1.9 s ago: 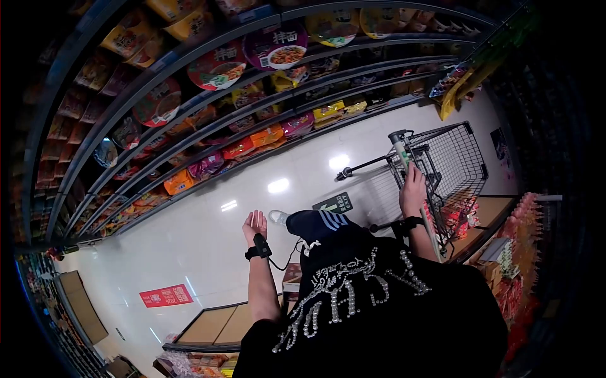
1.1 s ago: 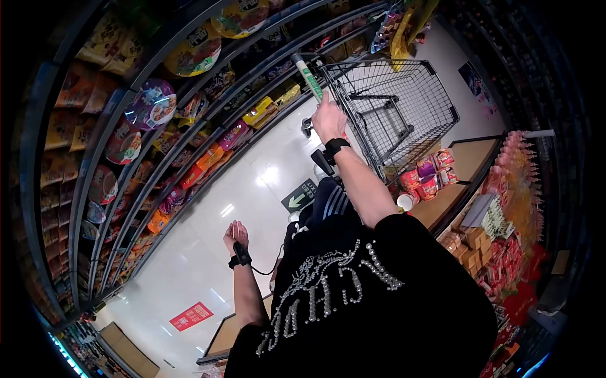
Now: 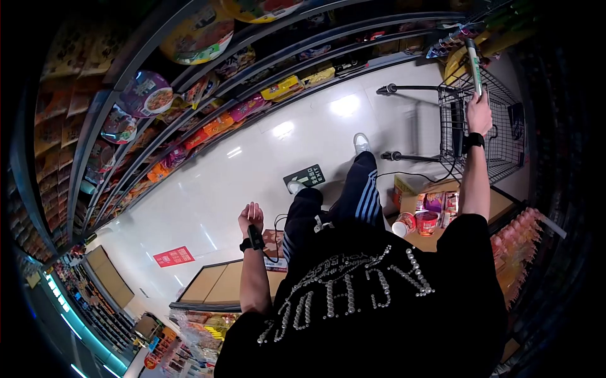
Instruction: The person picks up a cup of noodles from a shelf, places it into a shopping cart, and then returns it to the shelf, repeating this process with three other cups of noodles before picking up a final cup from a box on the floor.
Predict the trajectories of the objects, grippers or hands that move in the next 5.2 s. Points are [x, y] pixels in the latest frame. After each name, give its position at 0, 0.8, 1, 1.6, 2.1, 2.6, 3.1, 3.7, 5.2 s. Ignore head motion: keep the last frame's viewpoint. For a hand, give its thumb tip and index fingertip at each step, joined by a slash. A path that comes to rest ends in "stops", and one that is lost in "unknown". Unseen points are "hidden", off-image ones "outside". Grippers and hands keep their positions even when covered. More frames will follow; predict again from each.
metal shopping cart: [478, 123] [511, 131] [516, 127] hidden hidden hidden hidden hidden hidden
red instant noodle cup: hidden hidden hidden [323, 221] [323, 221] [321, 222] [309, 220] [269, 234] [234, 196]
left hand: [246, 205]/[249, 201] [306, 195]/[306, 189] [315, 209]/[315, 204] [330, 234]/[332, 229] [321, 227]/[323, 225] [317, 227]/[325, 229] [313, 225]/[316, 220] [277, 246]/[280, 235] [249, 323]/[243, 312]
right hand: [476, 90]/[483, 89] [504, 129]/[508, 122] [439, 114]/[435, 110] [310, 176]/[310, 174] [307, 214]/[309, 209] [315, 219]/[319, 213] [296, 218]/[301, 217] [254, 233]/[257, 228] [222, 180]/[224, 179]

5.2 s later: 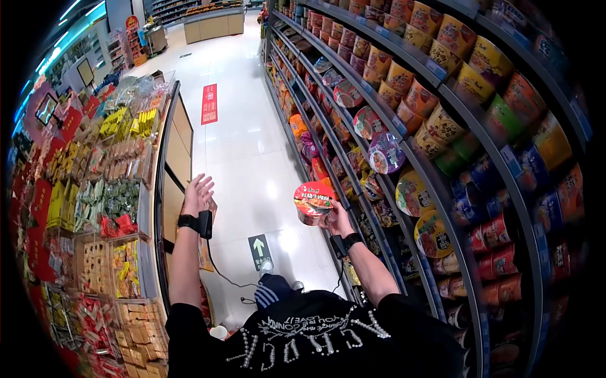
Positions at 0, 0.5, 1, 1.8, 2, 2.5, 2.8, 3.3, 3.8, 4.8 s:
red instant noodle cup: [313, 202] [303, 196] [295, 230] [223, 301] [190, 300] [192, 295] [191, 295] [191, 295] hidden hidden
left hand: [199, 174]/[205, 172] [281, 203]/[283, 193] [284, 251]/[280, 230] [224, 305]/[214, 302] [190, 302]/[179, 297] [194, 311]/[189, 309] [217, 304]/[217, 302] [226, 209]/[229, 209] [209, 119]/[212, 121] [193, 62]/[195, 64]
right hand: [332, 199]/[327, 198] [328, 196]/[323, 188] [316, 226]/[311, 220] [224, 288]/[226, 290] [193, 291]/[196, 293] [193, 290]/[198, 292] [211, 278]/[214, 282] [272, 182]/[273, 184] [248, 105]/[247, 108] [214, 48]/[214, 50]

